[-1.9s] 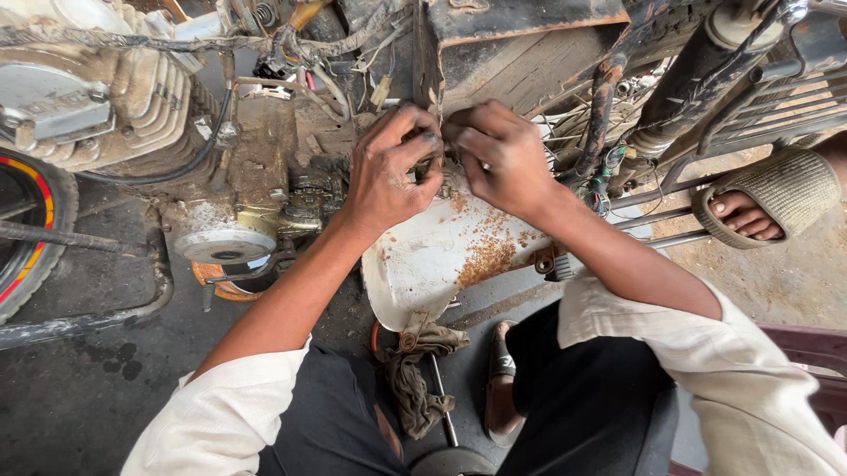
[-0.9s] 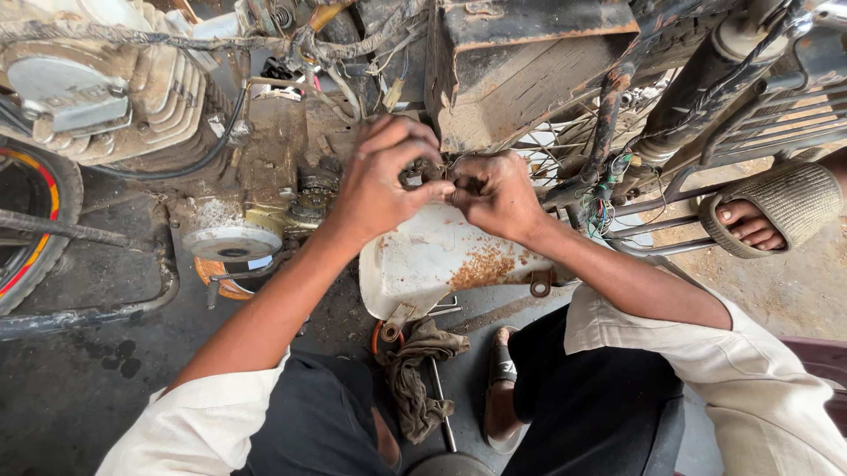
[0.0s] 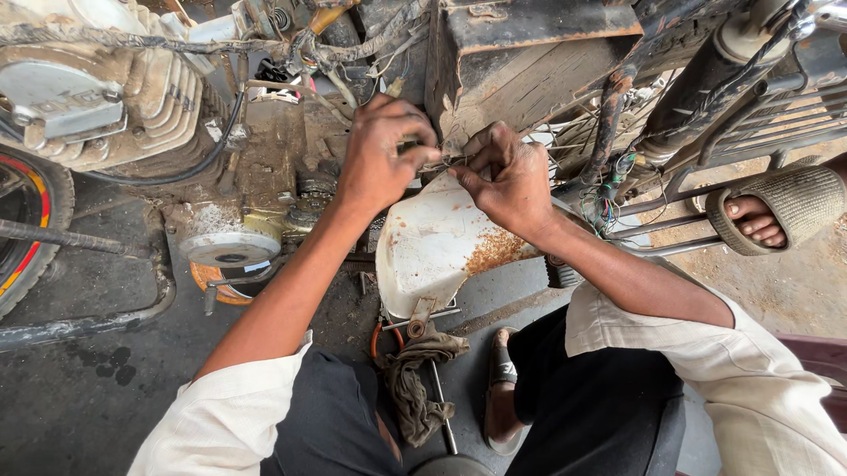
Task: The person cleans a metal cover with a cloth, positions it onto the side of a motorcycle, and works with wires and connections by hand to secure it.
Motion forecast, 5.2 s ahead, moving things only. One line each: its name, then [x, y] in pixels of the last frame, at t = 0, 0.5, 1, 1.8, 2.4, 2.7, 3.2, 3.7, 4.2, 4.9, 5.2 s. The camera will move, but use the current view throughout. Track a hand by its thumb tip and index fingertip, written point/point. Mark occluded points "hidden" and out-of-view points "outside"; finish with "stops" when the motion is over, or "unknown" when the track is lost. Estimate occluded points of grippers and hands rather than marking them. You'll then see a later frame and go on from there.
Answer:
rusty white metal side cover: [447, 241] [443, 245] [452, 238] [449, 242] [448, 239] [452, 239] [481, 234] [470, 244] [484, 227] [460, 231] [455, 233]
left hand: [434, 151]/[427, 146] [445, 148]/[433, 139] [437, 146]/[427, 128] [432, 131]/[424, 120] [432, 130]/[423, 122] [432, 128]/[418, 117] [430, 128]/[417, 121] [428, 121]/[423, 116] [423, 120]/[415, 114] stops
right hand: [455, 169]/[475, 160] [453, 172]/[479, 148] [470, 167]/[485, 142] [471, 179]/[496, 163] [461, 202]/[491, 167] [474, 177]/[488, 164] [495, 157]/[524, 160] [491, 176]/[522, 178] [509, 151]/[539, 160] [499, 162]/[517, 168] [477, 158]/[478, 155]

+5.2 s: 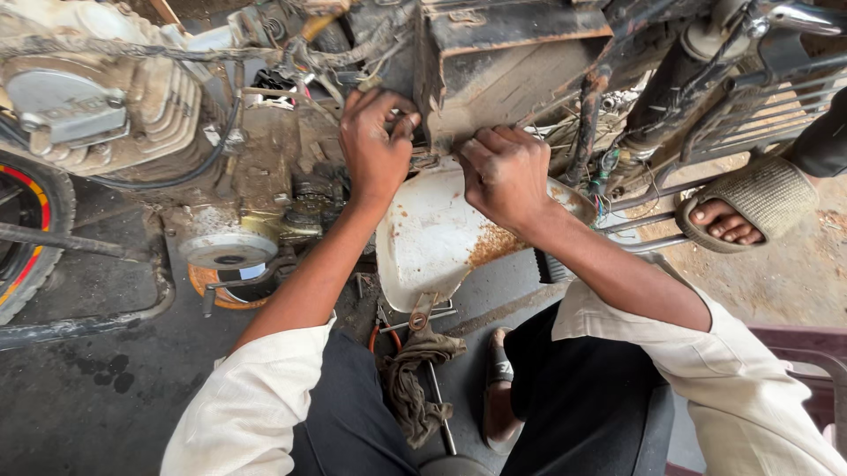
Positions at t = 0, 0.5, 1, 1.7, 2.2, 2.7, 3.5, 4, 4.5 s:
left hand: [414, 118]/[407, 113] [421, 121]/[415, 114] [423, 126]/[420, 116] [416, 154]/[419, 131] [424, 126]/[422, 115] [414, 130]/[414, 122] [423, 148]/[419, 119] [423, 156]/[416, 146] [423, 143]/[404, 135]
right hand: [467, 158]/[468, 155] [467, 153]/[457, 139] stops

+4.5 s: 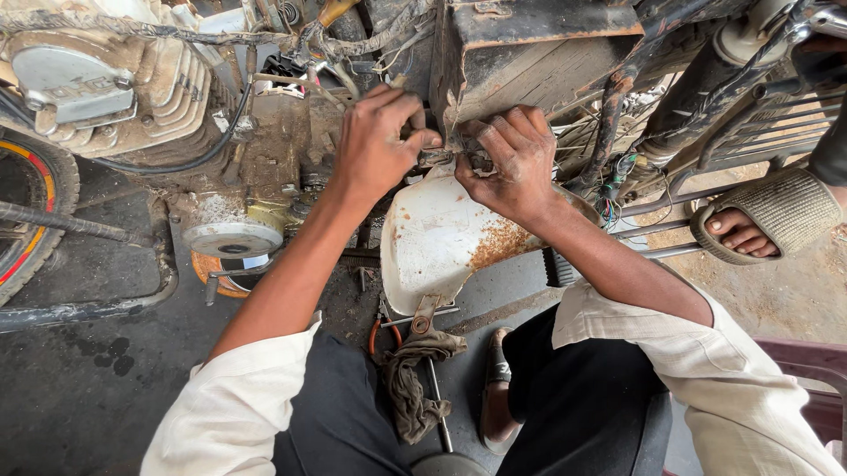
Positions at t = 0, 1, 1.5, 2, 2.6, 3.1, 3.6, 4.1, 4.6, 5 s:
rusty white metal side cover: [453, 235] [450, 236] [459, 230] [460, 234] [465, 258] [467, 265] [469, 255] stops
left hand: [434, 138]/[415, 128] [437, 128]/[423, 112] [449, 237]/[425, 222] [402, 245]/[373, 256] [373, 243]/[355, 274] [381, 251]/[367, 276] [392, 176]/[374, 183] [429, 125]/[426, 120] [430, 118]/[424, 111] [434, 122]/[424, 112]
right hand: [466, 154]/[466, 131] [460, 161]/[461, 122] [466, 160]/[463, 124] [464, 156]/[460, 126] [462, 168]/[453, 126] [467, 167]/[452, 127] [478, 159]/[454, 134] [477, 160]/[459, 130] [479, 164]/[468, 116] [479, 166]/[471, 115]

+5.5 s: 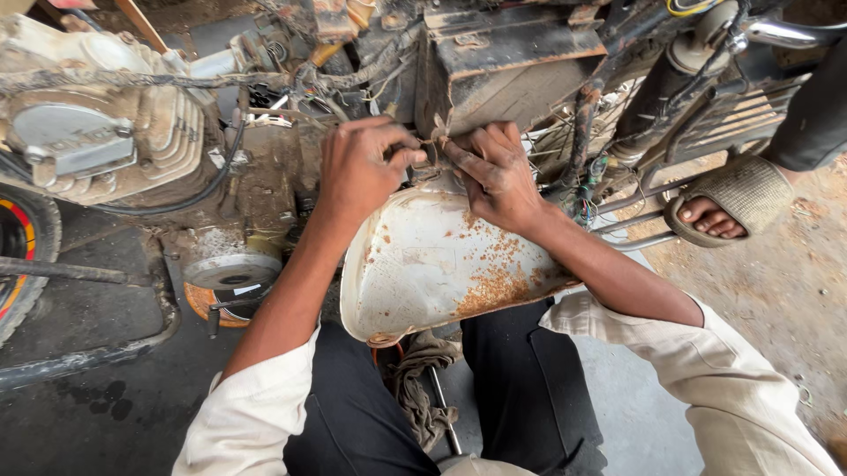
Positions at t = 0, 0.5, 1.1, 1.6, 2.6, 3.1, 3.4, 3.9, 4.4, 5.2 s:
thin tie wire: [437, 145] [444, 143] [440, 132] [442, 124] [437, 140] [435, 132] [436, 132] [438, 131] [442, 142] [439, 126]
left hand: [422, 152]/[409, 143] [424, 140]/[431, 143] [437, 126]/[424, 108] [436, 122]/[417, 125] [425, 142]/[426, 120] [420, 145]/[415, 134] [426, 142]/[414, 113] [430, 153]/[415, 146] [416, 165]/[441, 156] [414, 199]/[423, 168]
right hand: [468, 171]/[443, 142] [465, 175]/[442, 156] [448, 183]/[447, 161] [454, 148]/[439, 129] [468, 170]/[434, 146] [461, 174]/[432, 135] [471, 170]/[454, 148] [468, 165]/[445, 138] [462, 170]/[447, 155] [447, 156]/[442, 122]

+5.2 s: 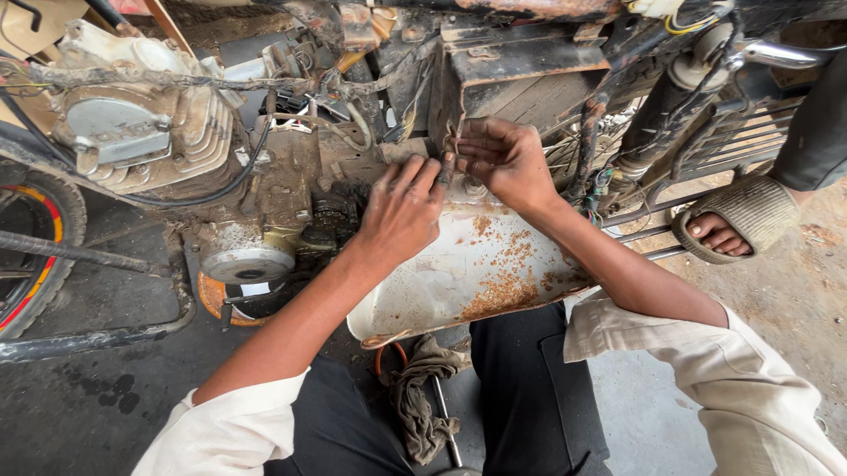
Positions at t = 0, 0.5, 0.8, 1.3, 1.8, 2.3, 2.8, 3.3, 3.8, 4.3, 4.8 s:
rusty white metal side cover: [461, 267] [458, 268] [462, 266] [466, 266] [466, 267] [468, 265] [473, 270] [468, 271] [481, 259] [466, 259] [483, 259]
thin tie wire: [454, 139] [454, 141] [451, 149] [456, 157] [453, 156] [454, 153] [457, 155] [453, 157] [459, 165] [457, 167] hidden
left hand: [426, 207]/[436, 178] [436, 177]/[445, 171] [439, 168]/[436, 153] [436, 161]/[432, 157] [434, 159]/[430, 153] [440, 160]/[436, 155] [442, 157]/[436, 150] [440, 168]/[434, 158] [436, 166]/[434, 157] [433, 165]/[431, 162] [438, 163]/[435, 151]
right hand: [461, 167]/[458, 135] [461, 164]/[463, 136] [467, 160]/[469, 137] [466, 159]/[478, 157] [490, 157]/[472, 160] [460, 170]/[468, 168] [483, 155]/[475, 147] [471, 174]/[481, 157] [541, 201]/[534, 199] [512, 325]/[566, 329] [591, 249]/[620, 287]

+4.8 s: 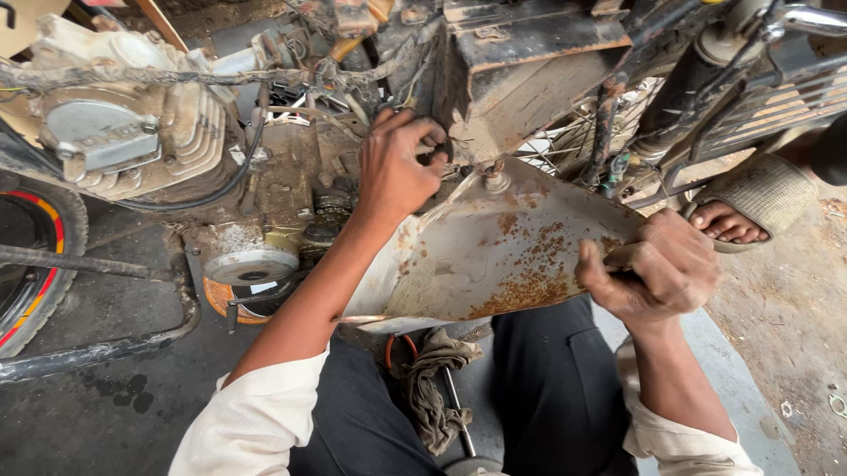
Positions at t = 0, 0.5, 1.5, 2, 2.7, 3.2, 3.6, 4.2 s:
rusty white metal side cover: [487, 251] [492, 253] [495, 223] [472, 191] [486, 222] [479, 265] [494, 264] [487, 256]
left hand: [437, 152]/[433, 139] [438, 157]/[435, 143] [431, 146]/[424, 131] [305, 162]/[336, 134] [412, 294]/[362, 233] [371, 312]/[372, 299] [367, 308]/[369, 299] [379, 289]/[373, 281]
right hand: [600, 238]/[631, 276] [578, 257]/[622, 294] [629, 79]/[652, 139] [615, 46]/[646, 103] [602, 97]/[637, 137] [516, 201]/[538, 205] [548, 426]/[539, 414] [434, 327]/[432, 309]

